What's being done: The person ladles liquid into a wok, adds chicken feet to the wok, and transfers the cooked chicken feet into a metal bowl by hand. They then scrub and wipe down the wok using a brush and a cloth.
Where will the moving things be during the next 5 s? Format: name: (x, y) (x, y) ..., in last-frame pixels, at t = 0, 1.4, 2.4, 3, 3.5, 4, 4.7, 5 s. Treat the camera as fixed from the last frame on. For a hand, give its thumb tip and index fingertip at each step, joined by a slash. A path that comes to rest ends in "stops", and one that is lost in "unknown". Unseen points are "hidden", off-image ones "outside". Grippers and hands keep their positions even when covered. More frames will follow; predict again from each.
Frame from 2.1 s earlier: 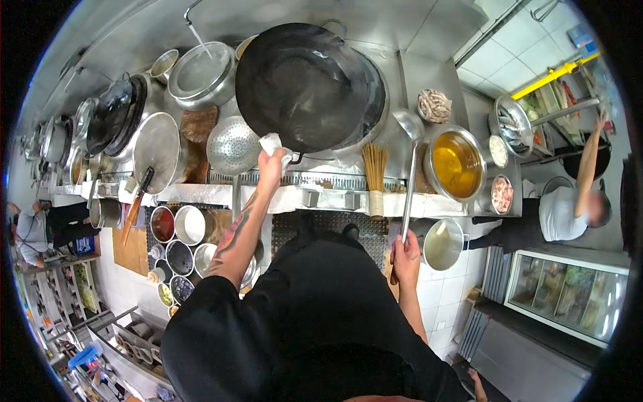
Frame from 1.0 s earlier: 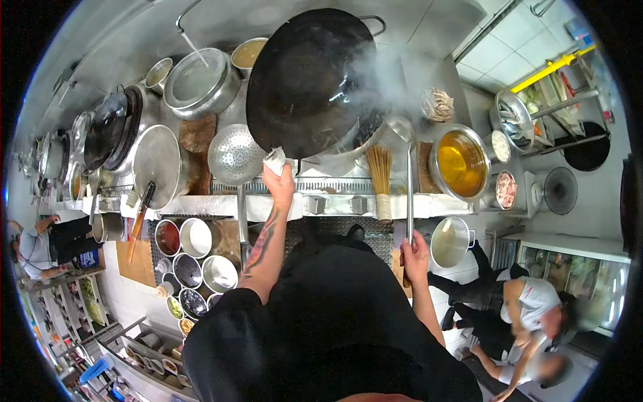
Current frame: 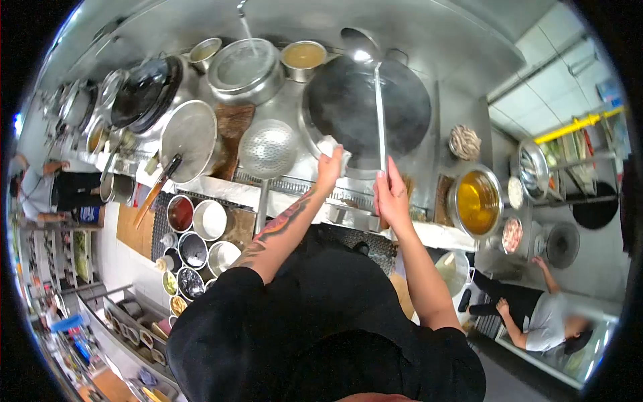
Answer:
long-handled steel ladle: (381, 113) (396, 139) (420, 213) (418, 219) stops
bamboo wok brush: (402, 205) (402, 205) (402, 205) (413, 163) (352, 99) (344, 105) (347, 96) (349, 82)
left hand: (337, 145)/(341, 151) (331, 138)/(342, 151) (339, 140)/(351, 149) (342, 143)/(355, 154) (352, 153)/(356, 157) (350, 155)/(353, 159) stops
right hand: (375, 173)/(382, 152) (419, 155)/(413, 159) (406, 250)/(418, 237) (420, 203)/(431, 179) (367, 123)/(366, 111) (354, 120)/(359, 112) (357, 121)/(361, 102) (350, 109)/(356, 88)

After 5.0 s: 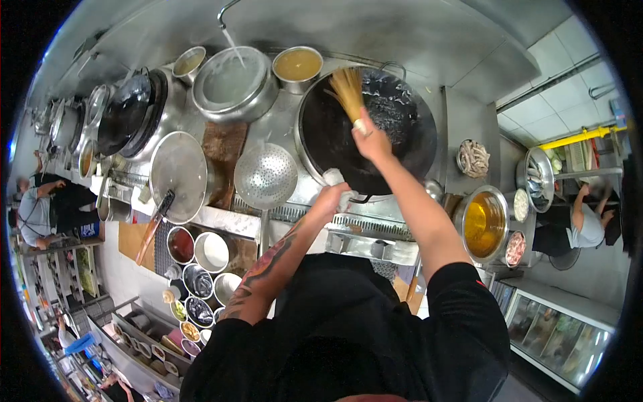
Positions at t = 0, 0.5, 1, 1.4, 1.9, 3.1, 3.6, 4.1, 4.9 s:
large black wok: (368, 131) (369, 130) (365, 130) (365, 129) (365, 130) (390, 141) (403, 159) (368, 129) (374, 139)
bamboo wok brush: (351, 99) (370, 172) (375, 146) (408, 161) (407, 157) (369, 198) (369, 205) (378, 184) (438, 100)
white cloth: (338, 186) (340, 188) (343, 189) (343, 190) (340, 187) (330, 202) (329, 216) (328, 177) (343, 190)
left hand: (350, 185)/(352, 191) (351, 185)/(354, 190) (354, 188)/(358, 190) (355, 189)/(359, 191) (350, 187)/(355, 191) (341, 208)/(337, 202) (338, 219)/(337, 209) (340, 176)/(342, 179) (352, 186)/(356, 192)
right hand: (354, 132)/(360, 107) (391, 191)/(384, 166) (391, 162)/(387, 143) (422, 179)/(414, 157) (422, 176)/(410, 151) (370, 237)/(383, 207) (364, 246)/(379, 214) (381, 219)/(381, 198) (424, 137)/(426, 123)

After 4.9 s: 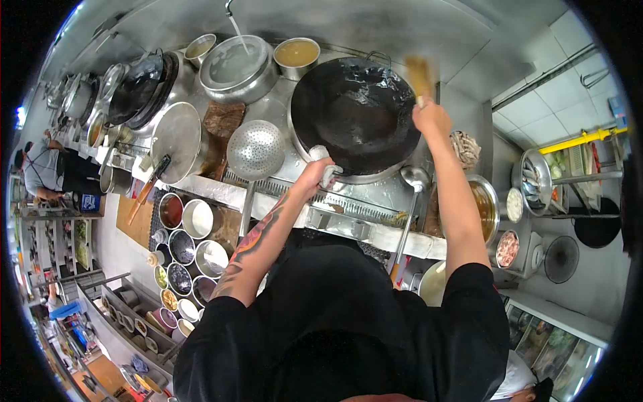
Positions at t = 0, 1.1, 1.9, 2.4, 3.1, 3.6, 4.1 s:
bamboo wok brush: (420, 82) (369, 102) (389, 81) (422, 85) (395, 220) stops
white cloth: (323, 163) (326, 164) (327, 166) (327, 167) (331, 166) (311, 174) (265, 198)
left hand: (333, 159)/(336, 166) (335, 159)/(340, 166) (335, 159)/(341, 167) (337, 158)/(344, 168) (337, 156)/(344, 163) (311, 162)/(322, 170) (273, 190)/(268, 183)
right hand: (405, 117)/(408, 105) (388, 120)/(390, 104) (409, 112)/(415, 99) (424, 110)/(429, 100) (381, 240)/(400, 233) (378, 251)/(392, 238) (391, 273)/(394, 257)

